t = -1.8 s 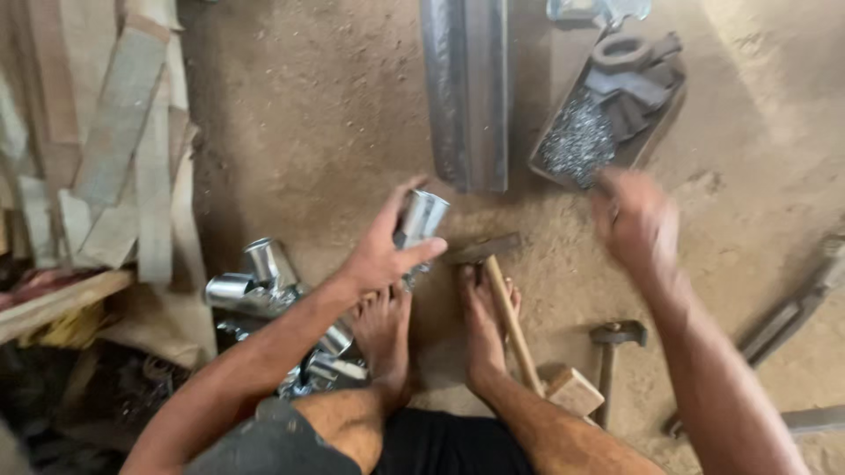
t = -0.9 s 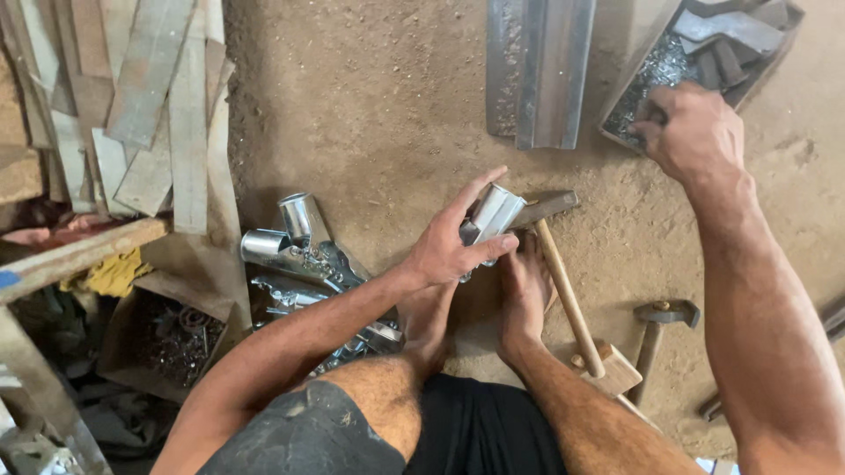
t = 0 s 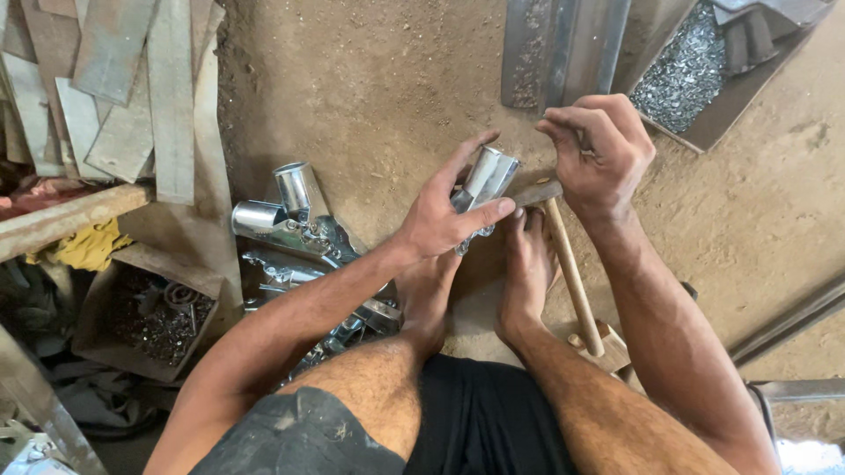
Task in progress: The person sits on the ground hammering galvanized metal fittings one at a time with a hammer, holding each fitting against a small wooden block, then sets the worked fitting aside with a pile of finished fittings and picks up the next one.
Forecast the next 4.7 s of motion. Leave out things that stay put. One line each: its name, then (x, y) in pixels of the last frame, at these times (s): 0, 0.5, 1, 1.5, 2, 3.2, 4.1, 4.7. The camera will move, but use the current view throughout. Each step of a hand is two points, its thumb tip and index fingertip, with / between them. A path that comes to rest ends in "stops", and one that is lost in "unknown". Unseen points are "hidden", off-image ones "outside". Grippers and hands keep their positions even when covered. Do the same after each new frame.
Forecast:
wooden-handled hammer: (562, 244) (562, 244) (562, 244) (562, 244) (562, 244) (627, 223) (643, 241) (592, 258)
galvanized metal fitting: (485, 187) (492, 211) (514, 244) (515, 232) (512, 225) (515, 147) stops
left hand: (506, 210)/(492, 135) (511, 254)/(511, 160) (503, 222)/(529, 195) (495, 212)/(525, 175) (516, 233)/(525, 175) (521, 158)/(524, 91) (526, 146)/(537, 80) (514, 164)/(521, 89)
right hand: (538, 119)/(556, 112) (515, 210)/(516, 190) (531, 246)/(533, 232) (526, 235)/(531, 215) (524, 227)/(527, 206) (631, 264)/(637, 265) (609, 261)/(635, 250) (596, 287)/(612, 283)

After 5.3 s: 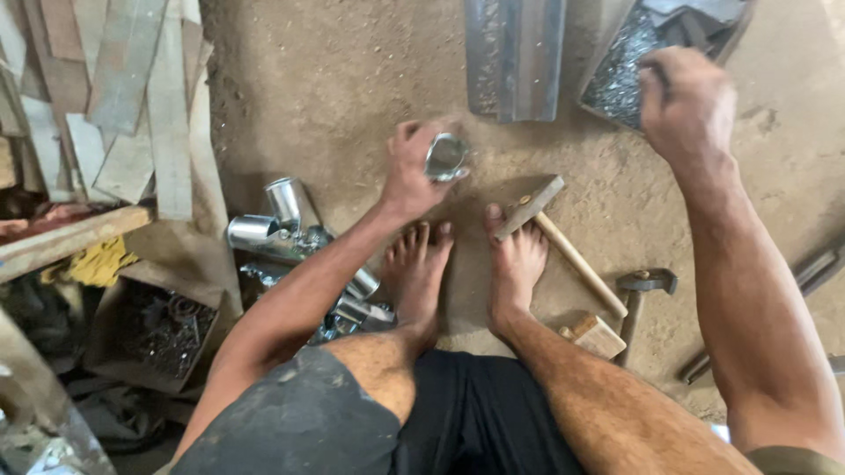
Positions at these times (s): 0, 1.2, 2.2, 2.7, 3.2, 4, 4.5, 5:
wooden-handled hammer: (560, 241) (560, 241) (560, 241) (560, 241) (557, 238) (605, 201) (593, 171) (636, 240)
galvanized metal fitting: (446, 157) (441, 219) (471, 184) (475, 180) (475, 112) (475, 129) stops
left hand: (471, 177)/(459, 119) (449, 226)/(448, 191) (483, 194)/(485, 162) (484, 184)/(477, 162) (479, 107)/(478, 101) (485, 145)/(480, 120) (477, 140)/(476, 123) (481, 143)/(479, 116)
right hand: (644, 79)/(642, 73) (420, 117)/(422, 107) (486, 187)/(480, 161) (489, 146)/(485, 138) (557, 262)/(578, 237) (611, 233)/(616, 223) (602, 222)/(624, 236) (609, 240)/(614, 228)

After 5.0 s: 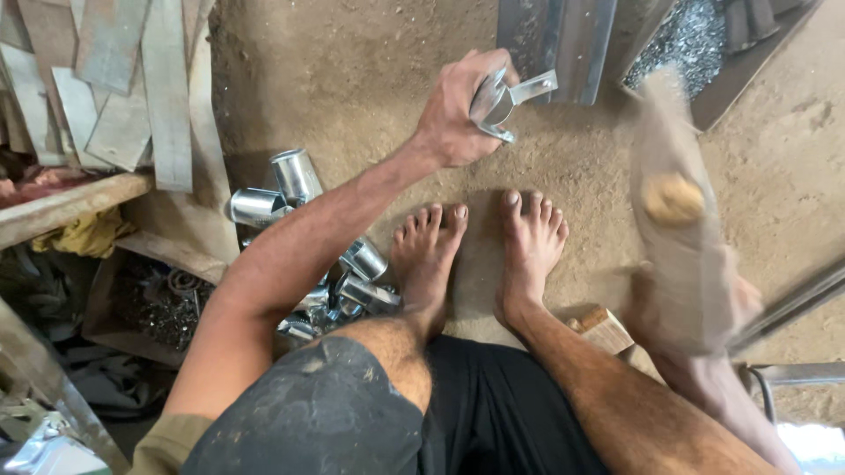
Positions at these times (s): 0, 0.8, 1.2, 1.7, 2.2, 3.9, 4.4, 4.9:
wooden-handled hammer: (676, 244) (643, 208) (694, 247) (619, 162) (603, 160) (580, 230) stops
right hand: (640, 239)/(644, 225) (632, 222)/(623, 224) (626, 242)/(641, 247) (606, 193)/(637, 153) (604, 193)/(629, 145) (696, 79)/(701, 74) (548, 114)/(559, 104) (537, 97)/(557, 87)

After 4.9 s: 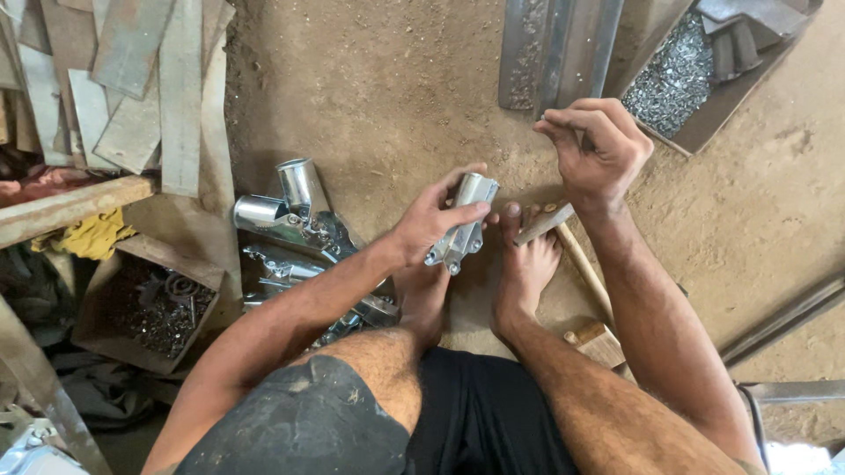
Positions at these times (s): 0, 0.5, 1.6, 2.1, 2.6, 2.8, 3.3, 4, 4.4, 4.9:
wooden-handled hammer: (572, 251) (572, 251) (572, 251) (572, 251) (574, 253) (606, 259) (614, 192) (624, 189) (635, 214) (667, 268)
galvanized metal fitting: (463, 222) (497, 240) (503, 228) (500, 222) (506, 164) (512, 149) (509, 140) (511, 136) (514, 133) (516, 130)
left hand: (484, 209)/(486, 170) (510, 245)/(516, 196) (479, 192)/(521, 169) (510, 226)/(517, 167) (512, 167)/(510, 108) (518, 152)/(515, 89) (519, 146)/(518, 83) (522, 143)/(524, 80) (523, 138)/(525, 77) (525, 137)/(530, 76)
right hand: (537, 120)/(556, 111) (518, 238)/(520, 219) (520, 222)/(526, 206) (519, 220)/(525, 204) (516, 220)/(533, 213) (514, 232)/(511, 210) (516, 229)/(514, 208) (509, 238)/(507, 214) (629, 246)/(635, 257) (574, 242)/(596, 226)

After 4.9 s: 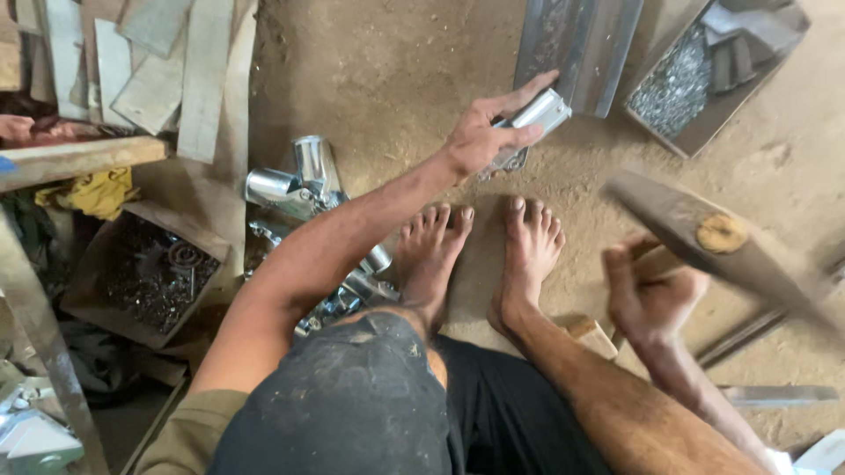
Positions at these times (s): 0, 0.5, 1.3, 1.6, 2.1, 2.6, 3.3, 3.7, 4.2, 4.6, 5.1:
wooden-handled hammer: (680, 253) (589, 208) (578, 239) (578, 239) (578, 239) (578, 239) (578, 239) (576, 243) (642, 195) (654, 191) (632, 165)
galvanized metal fitting: (531, 127) (533, 123) (466, 159) (485, 139) (502, 175) (503, 177) (502, 163) (511, 90) (514, 113) stops
left hand: (538, 134)/(548, 76) (544, 136)/(556, 69) (485, 177)/(474, 139) (505, 164)/(500, 97) (505, 180)/(516, 153) (504, 177)/(516, 153) (523, 170)/(527, 142) (524, 97)/(521, 83) (519, 122)/(523, 102) (520, 114)/(518, 106) (513, 123)/(521, 101)
right hand: (584, 234)/(605, 219) (557, 232)/(571, 222) (676, 121)/(677, 115) (709, 131)/(698, 113) (565, 110)/(575, 102) (515, 176)/(518, 151) (550, 204)/(570, 180) (582, 286)/(599, 270) (637, 252)/(637, 248) (639, 225)/(645, 225) (630, 237)/(637, 247)

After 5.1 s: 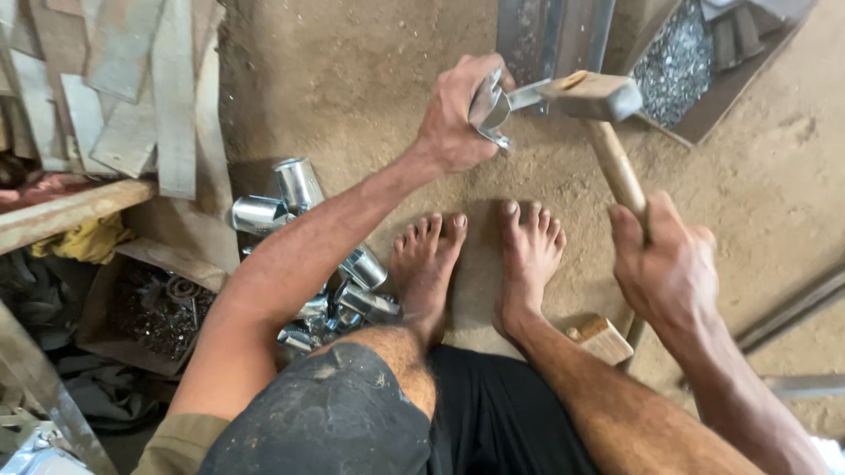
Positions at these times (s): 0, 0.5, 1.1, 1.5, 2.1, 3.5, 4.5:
wooden-handled hammer: (617, 165) (673, 222) (578, 238) (582, 250) stops
galvanized metal fitting: (496, 108) (498, 104) (571, 22) hidden hidden hidden hidden
galvanized metal fitting: hidden hidden hidden outside (435, 137) (516, 210) (507, 206)
left hand: (498, 123)/(502, 100) (504, 125)/(503, 96) (537, 99)/outside outside (408, 78)/(457, 79) (515, 202)/(535, 156) (516, 212)/(526, 158)
right hand: (632, 234)/(642, 243) (653, 232)/(678, 209) (597, 255)/(608, 241) (648, 102)/(662, 73) (570, 141)/(576, 132) (531, 208)/(540, 193) (532, 211)/(548, 183)

